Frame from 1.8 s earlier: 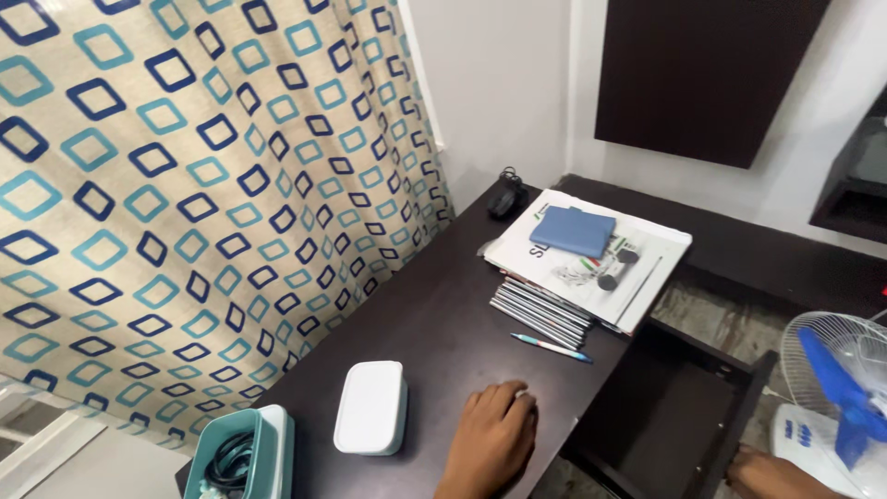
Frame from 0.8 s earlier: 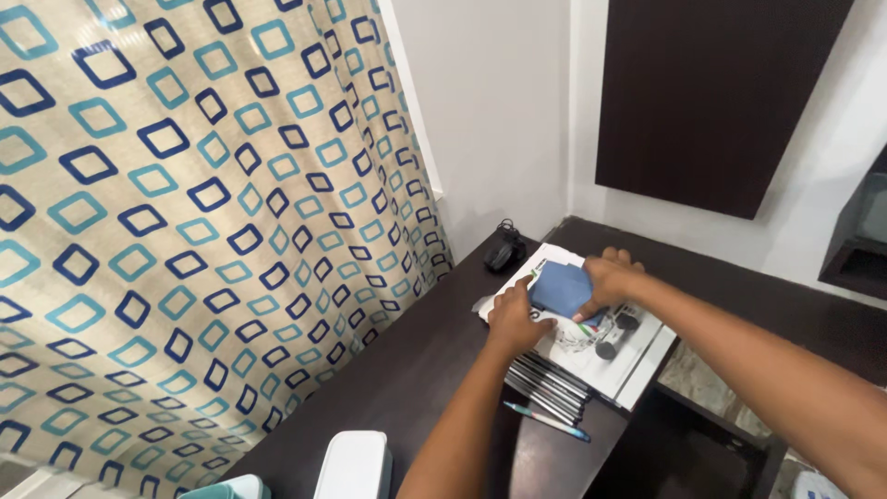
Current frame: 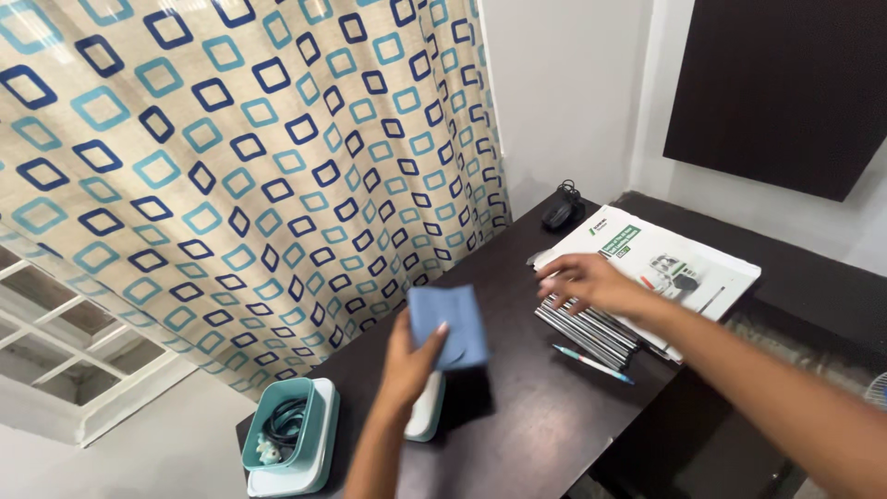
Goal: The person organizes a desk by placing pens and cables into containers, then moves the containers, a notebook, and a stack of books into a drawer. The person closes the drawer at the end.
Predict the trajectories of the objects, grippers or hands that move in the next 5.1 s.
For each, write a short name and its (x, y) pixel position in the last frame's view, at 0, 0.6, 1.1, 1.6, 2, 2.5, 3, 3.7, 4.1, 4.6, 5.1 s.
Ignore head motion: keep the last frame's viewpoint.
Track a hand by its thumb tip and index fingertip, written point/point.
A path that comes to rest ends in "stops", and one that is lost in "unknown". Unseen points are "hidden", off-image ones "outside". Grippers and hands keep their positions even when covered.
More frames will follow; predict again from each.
blue pouch: (448, 327) (385, 386) stops
open teal container with cables: (283, 426) (283, 426) (283, 426) (283, 426) (283, 426) (285, 422) (377, 372) (488, 322) (477, 313) stops
teal container with white lid: (302, 450) (302, 450) (302, 450) (302, 450) (302, 450) (302, 450) (302, 450) (296, 449) (291, 433) (652, 388) (806, 435)
left hand: (443, 328)/(422, 305) (529, 343)/(504, 310) (605, 297)/(558, 267) (646, 297)/(591, 263) (548, 311)/(519, 273) (305, 436)/(240, 406) (389, 420)/(327, 346) (340, 471)/(267, 439) (322, 459)/(251, 437) (613, 461)/(612, 355) (739, 472)/(749, 455)
right hand: (552, 281)/(544, 276) (654, 296)/(678, 259) (657, 291)/(681, 256) (658, 290)/(682, 254) (662, 289)/(677, 243) (452, 392)/(444, 340) (409, 409)/(389, 343) (499, 353)/(512, 328) (508, 342)/(516, 306) (773, 370)/(716, 334) (859, 450)/(884, 441)

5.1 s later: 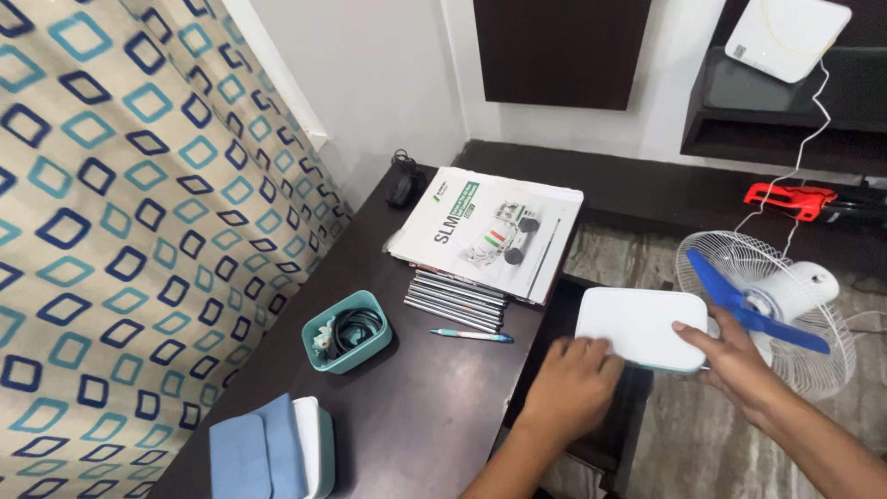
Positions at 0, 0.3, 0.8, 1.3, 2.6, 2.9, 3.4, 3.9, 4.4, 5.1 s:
open teal container with cables: (346, 333) (346, 333) (346, 333) (346, 333) (366, 320) (466, 290) (609, 350) (556, 360) (546, 364) (546, 366)
teal container with white lid: (643, 328) (602, 321) (574, 318) (576, 316) (570, 330) stops
left hand: (607, 384)/(610, 367) (631, 475)/(630, 463) (647, 491)/(656, 488) (654, 484)/(650, 477) (346, 394)/(274, 329) (443, 357)/(393, 289) (482, 375)/(474, 336) (478, 372)/(469, 345) (438, 397)/(426, 369) (265, 484)/(209, 480)
right hand: (678, 325)/(692, 307) (623, 319)/(637, 304) (576, 316)/(598, 317) (586, 312)/(592, 322) (393, 351)/(391, 336) (511, 335)/(507, 318) (646, 389)/(641, 372) (578, 387)/(579, 382) (558, 387)/(564, 380) outside/(324, 399)

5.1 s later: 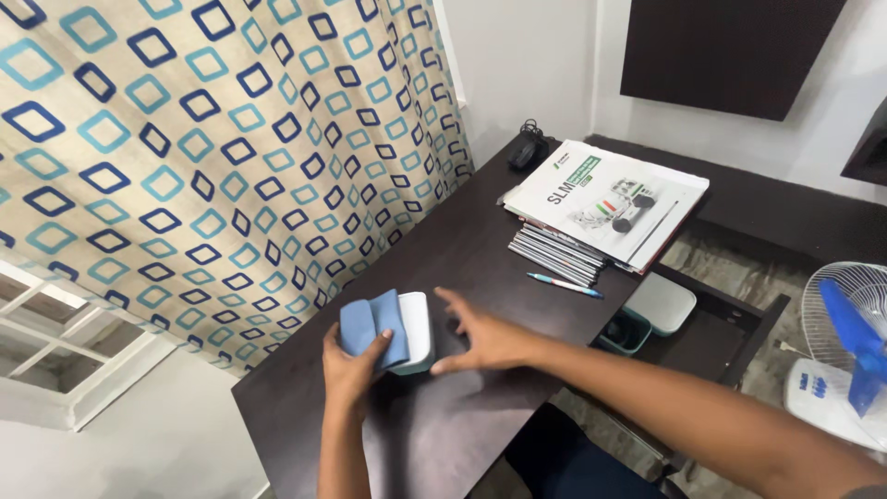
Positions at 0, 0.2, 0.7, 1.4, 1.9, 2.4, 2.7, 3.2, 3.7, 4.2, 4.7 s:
blue pouch: (373, 327) (395, 343) (374, 371) stops
teal container with white lid: (412, 334) (431, 334) (542, 359) (623, 366) (614, 370) (610, 358) stops
black wired mouse: (525, 150) (525, 150) (525, 150) (525, 150) (525, 150) (525, 150) (525, 150) (531, 154) (526, 141) (683, 342) (662, 296)
left hand: (387, 333)/(344, 324) (396, 350)/(388, 341) (392, 376)/(336, 357) (395, 377)/(362, 358) (397, 382)/(365, 364) (489, 286)/(481, 270) (493, 259)/(485, 244) stops
right hand: (437, 371)/(440, 287) (432, 385)/(433, 298) (560, 402)/(545, 337) (630, 394)/(639, 362) (639, 395)/(629, 375) (650, 301)/(643, 300) (578, 169)/(573, 162) (551, 164)/(523, 142) (540, 155)/(524, 127) (691, 371)/(685, 327) (666, 319)/(675, 293)

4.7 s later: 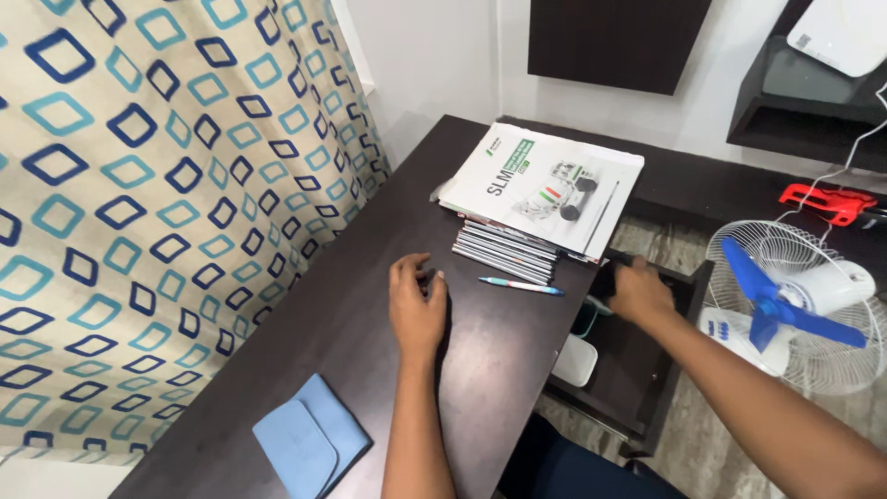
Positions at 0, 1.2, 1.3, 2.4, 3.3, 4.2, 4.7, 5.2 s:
blue and white pen: (521, 286) (521, 286) (521, 286) (517, 287) (526, 281) (638, 260) (661, 311) (628, 303)
right hand: (613, 304)/(616, 276) (614, 276)/(607, 254) (615, 262)/(615, 243) (544, 302)/(547, 291) (552, 297)/(556, 288) (663, 278)/(650, 277) (670, 320)/(668, 309) (617, 322)/(623, 322)

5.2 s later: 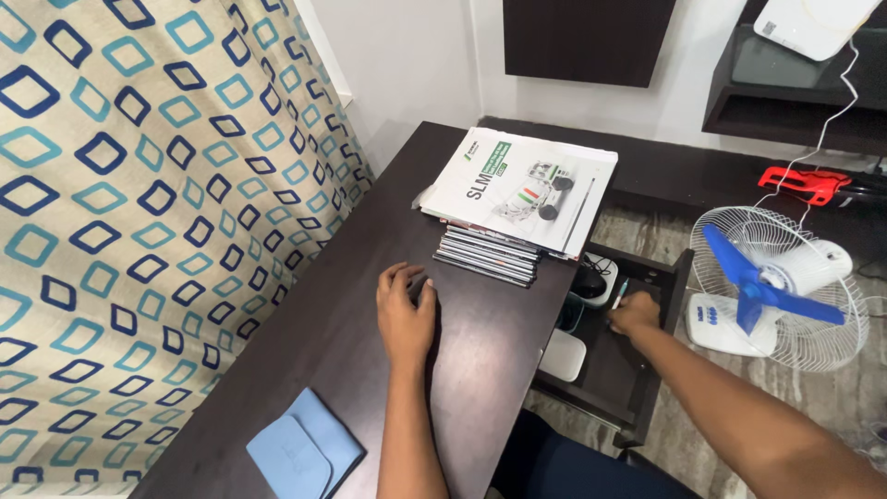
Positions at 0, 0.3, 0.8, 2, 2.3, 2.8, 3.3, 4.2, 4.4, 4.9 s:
striped pencil: (481, 272) (481, 272) (481, 272) (465, 306) (489, 268) (649, 323) (640, 343) (642, 364) stops
left hand: (428, 282)/(419, 270) (429, 283)/(419, 270) (445, 289)/(441, 269) (426, 279)/(407, 253) (488, 271)/(488, 262) (636, 343)/(631, 337) (610, 359)/(616, 360) (634, 367)/(633, 362) (626, 316)/(626, 308) (431, 269)/(417, 244)
right hand: (609, 315)/(615, 315) (610, 306)/(614, 300) (608, 252)/(613, 243) (492, 310)/(480, 290) (524, 299)/(516, 271) (655, 273)/(652, 263) (639, 298)/(638, 289) (653, 267)/(651, 261) (631, 231)/(634, 225) (495, 307)/(484, 268)

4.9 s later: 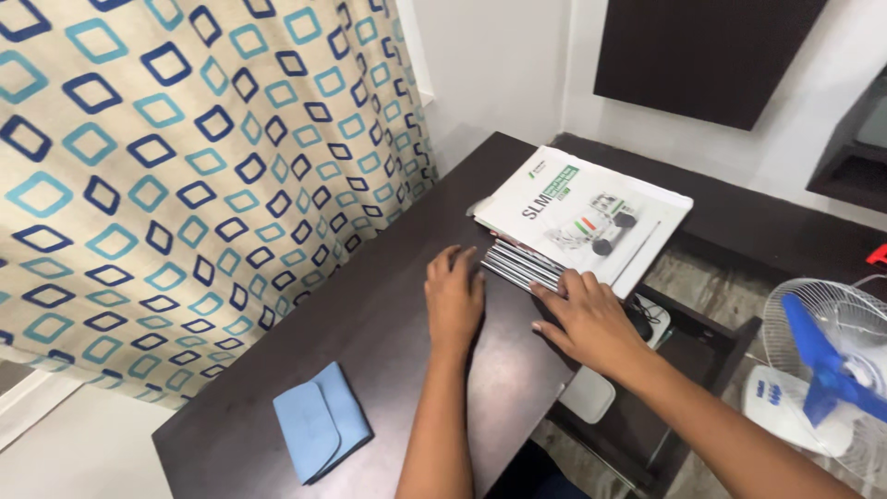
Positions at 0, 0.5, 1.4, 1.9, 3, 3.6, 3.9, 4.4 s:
striped pencil: (517, 280) (512, 283) (576, 278) (676, 384) (676, 407) (660, 434) stops
striped pencil: (521, 276) (521, 276) (521, 276) (521, 276) (521, 276) (521, 276) (521, 276) (508, 289)
left hand: (481, 275)/(472, 249) (471, 275)/(473, 253) (586, 284)/(585, 277) (669, 399)/(670, 392) (643, 412)/(650, 416) (632, 340)/(637, 325) (486, 270)/(481, 245) (479, 283)/(471, 256)
right hand: (537, 327)/(534, 286) (531, 323)/(532, 306) (604, 312)/(605, 278) (689, 322)/(690, 315) (683, 322)/(683, 315) (694, 300)/(691, 295) (584, 310)/(587, 287) (532, 332)/(535, 308)

